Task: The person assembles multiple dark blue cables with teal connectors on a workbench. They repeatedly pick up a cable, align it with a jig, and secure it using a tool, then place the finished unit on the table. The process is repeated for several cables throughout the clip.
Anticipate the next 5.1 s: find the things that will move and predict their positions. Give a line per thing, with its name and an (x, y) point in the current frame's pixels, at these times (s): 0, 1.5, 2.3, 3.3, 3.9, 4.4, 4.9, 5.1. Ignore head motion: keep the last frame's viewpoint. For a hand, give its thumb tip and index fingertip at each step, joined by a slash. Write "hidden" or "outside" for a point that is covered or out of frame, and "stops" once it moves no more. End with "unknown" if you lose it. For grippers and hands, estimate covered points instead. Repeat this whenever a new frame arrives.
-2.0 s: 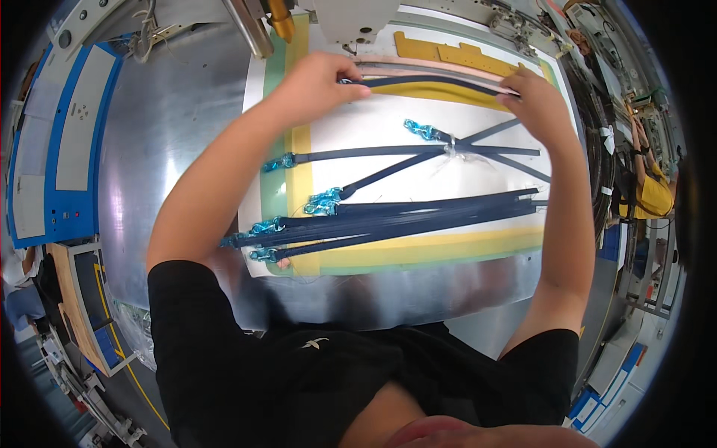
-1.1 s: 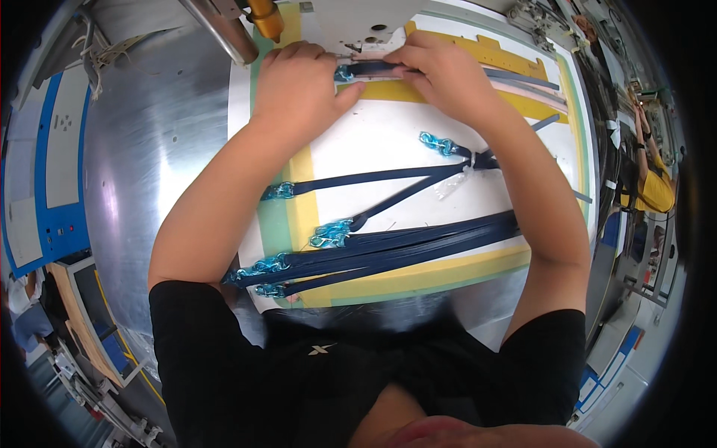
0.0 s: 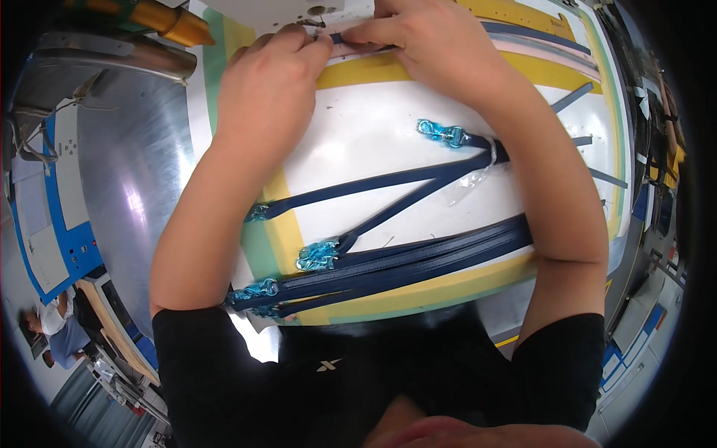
dark blue strap with teal clasp: (465, 27) (444, 28) (475, 30) (487, 34) (490, 33) (490, 34) (484, 32) (483, 35)
left hand: (297, 65)/(322, 43) (299, 70)/(321, 35) (303, 73)/(320, 33) (341, 93)/(327, 54) (339, 88)/(311, 38) (341, 87)/(308, 41) stops
right hand: (380, 39)/(358, 36) (501, 32)/(521, 21) (594, 67)/(614, 73) (373, 67)/(370, 36) (362, 64)/(369, 38) (365, 64)/(370, 40) stops

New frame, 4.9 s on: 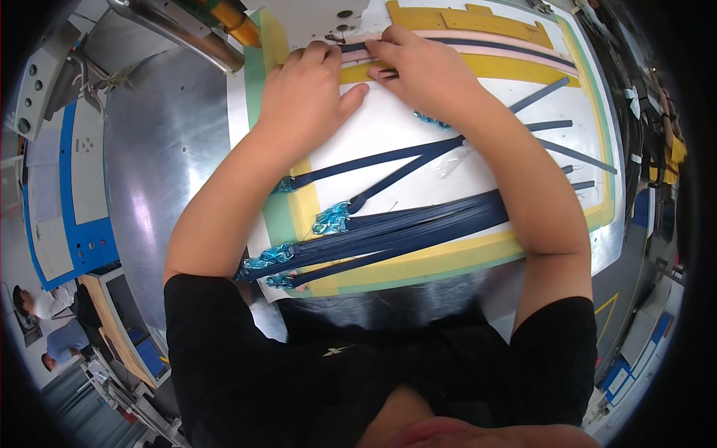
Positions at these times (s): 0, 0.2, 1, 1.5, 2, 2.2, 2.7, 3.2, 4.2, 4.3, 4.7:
dark blue strap with teal clasp: (465, 41) (464, 44) (476, 43) (479, 45) (472, 40) (479, 43) (457, 38) (443, 35) (408, 25) (405, 20) (400, 23)
left hand: (358, 86)/(333, 51) (359, 86)/(334, 52) (355, 71)/(336, 59) (356, 70)/(348, 53) (348, 72)/(334, 56) (368, 76)/(346, 57) (416, 86)/(379, 43) (426, 82)/(384, 44) (473, 76)/(439, 38) stops
right hand: (376, 71)/(377, 50) (377, 70)/(376, 49) (409, 58)/(397, 49) (402, 60)/(394, 56) (470, 54)/(455, 47) (463, 54)/(452, 49) (455, 55)/(443, 47) (497, 55)/(479, 41) (517, 54)/(496, 34) (516, 53)/(496, 34) (540, 59)/(521, 40)

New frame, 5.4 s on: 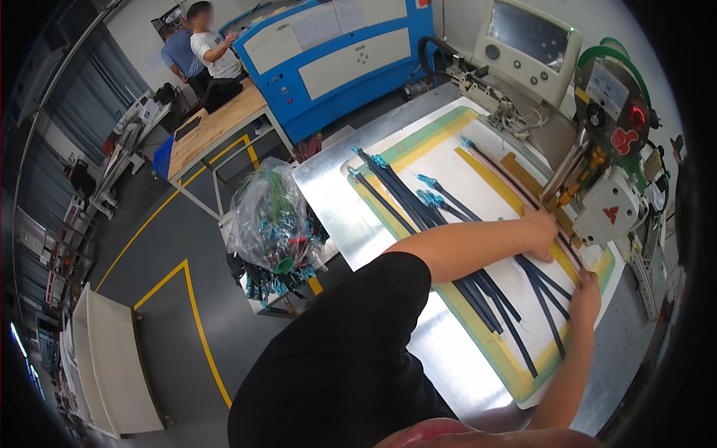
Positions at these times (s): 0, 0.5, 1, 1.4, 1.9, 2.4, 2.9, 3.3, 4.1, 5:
left hand: (548, 261)/(548, 236) (552, 275)/(555, 248) (557, 281)/(558, 254) (556, 282)/(560, 255) (539, 250)/(540, 229) (493, 185)/(487, 170) (486, 176)/(483, 164) (485, 173)/(482, 164) (479, 170)/(480, 157) (489, 177)/(487, 164)
right hand: (583, 289)/(583, 270) (579, 286)/(579, 266) (578, 293)/(580, 272) (577, 291)/(578, 267) (582, 289)/(583, 270) (582, 288)/(584, 270) (580, 289)/(582, 270) (579, 287)/(584, 271) (571, 267)/(575, 260) (544, 280)/(545, 278)

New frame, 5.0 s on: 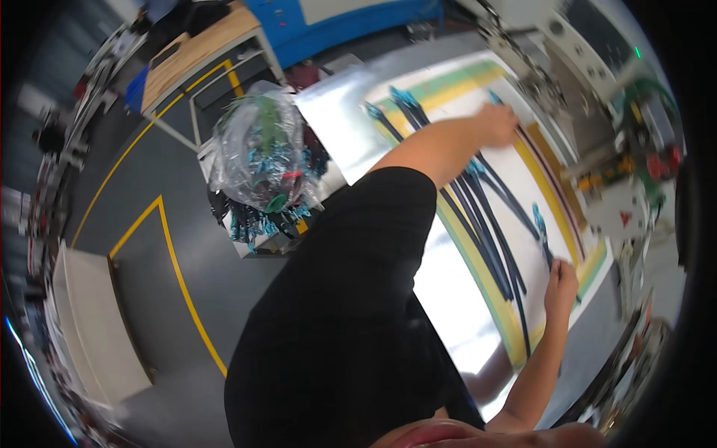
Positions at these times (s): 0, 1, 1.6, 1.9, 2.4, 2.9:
dark blue strap with teal clasp: hidden (328, 72) (328, 77) (351, 73) (580, 83) (482, 191)
left hand: (515, 141)/(512, 126) (336, 85)/(341, 79) (338, 33)/(337, 29) outside unknown
right hand: (555, 264)/(555, 262) (542, 283)/(542, 287) (539, 278)/(540, 282) (560, 235)/(555, 244) (522, 174)/(534, 150) (522, 293)/(528, 290)

